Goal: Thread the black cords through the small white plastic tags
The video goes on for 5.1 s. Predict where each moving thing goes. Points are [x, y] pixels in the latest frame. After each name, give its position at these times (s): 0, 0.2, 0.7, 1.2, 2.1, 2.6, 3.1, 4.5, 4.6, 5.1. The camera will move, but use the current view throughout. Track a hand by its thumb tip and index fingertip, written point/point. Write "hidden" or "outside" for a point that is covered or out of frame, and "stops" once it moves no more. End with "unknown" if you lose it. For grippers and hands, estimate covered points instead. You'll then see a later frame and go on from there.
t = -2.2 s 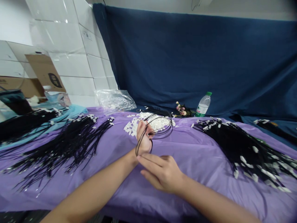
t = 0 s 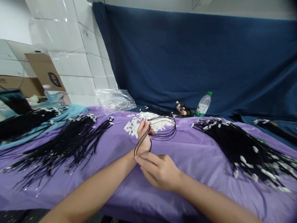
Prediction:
black cord bundle with white plastic tags: [154, 133] [157, 132] [158, 132] [157, 130] [162, 137] [169, 143] [170, 146] [169, 151] stops
left hand: [149, 119]/[148, 126] [147, 119]/[147, 126] [146, 119]/[146, 125] [146, 119]/[146, 125] [153, 121]/[151, 125] [164, 129]/[163, 132] [167, 130]/[165, 133] [167, 130]/[163, 134] [167, 130]/[164, 134] [169, 132]/[164, 136]
right hand: [146, 168]/[136, 159] [164, 147]/[160, 142] [171, 137]/[170, 129] [160, 147]/[161, 134] [172, 133]/[172, 125] [168, 134]/[167, 132] [170, 134]/[168, 134] [168, 132]/[167, 134] [168, 132]/[168, 134] [169, 131]/[170, 136]

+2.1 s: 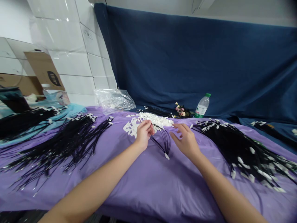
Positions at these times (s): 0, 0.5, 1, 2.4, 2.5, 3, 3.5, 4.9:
black cord bundle with white plastic tags: [161, 138] [168, 143] [169, 146] [168, 151] [168, 151] [169, 151] [170, 150] [162, 128]
left hand: [153, 121]/[150, 125] [164, 129]/[162, 132] [166, 130]/[164, 133] [166, 130]/[163, 135] [166, 130]/[163, 135] [169, 132]/[164, 136] [169, 132]/[165, 136] [153, 115]/[150, 119]
right hand: [171, 133]/[171, 126] [168, 135]/[166, 132] [169, 134]/[167, 134] [167, 132]/[167, 134] [167, 132]/[167, 135] [169, 131]/[169, 136] [170, 128]/[169, 134] [179, 137]/[178, 132]

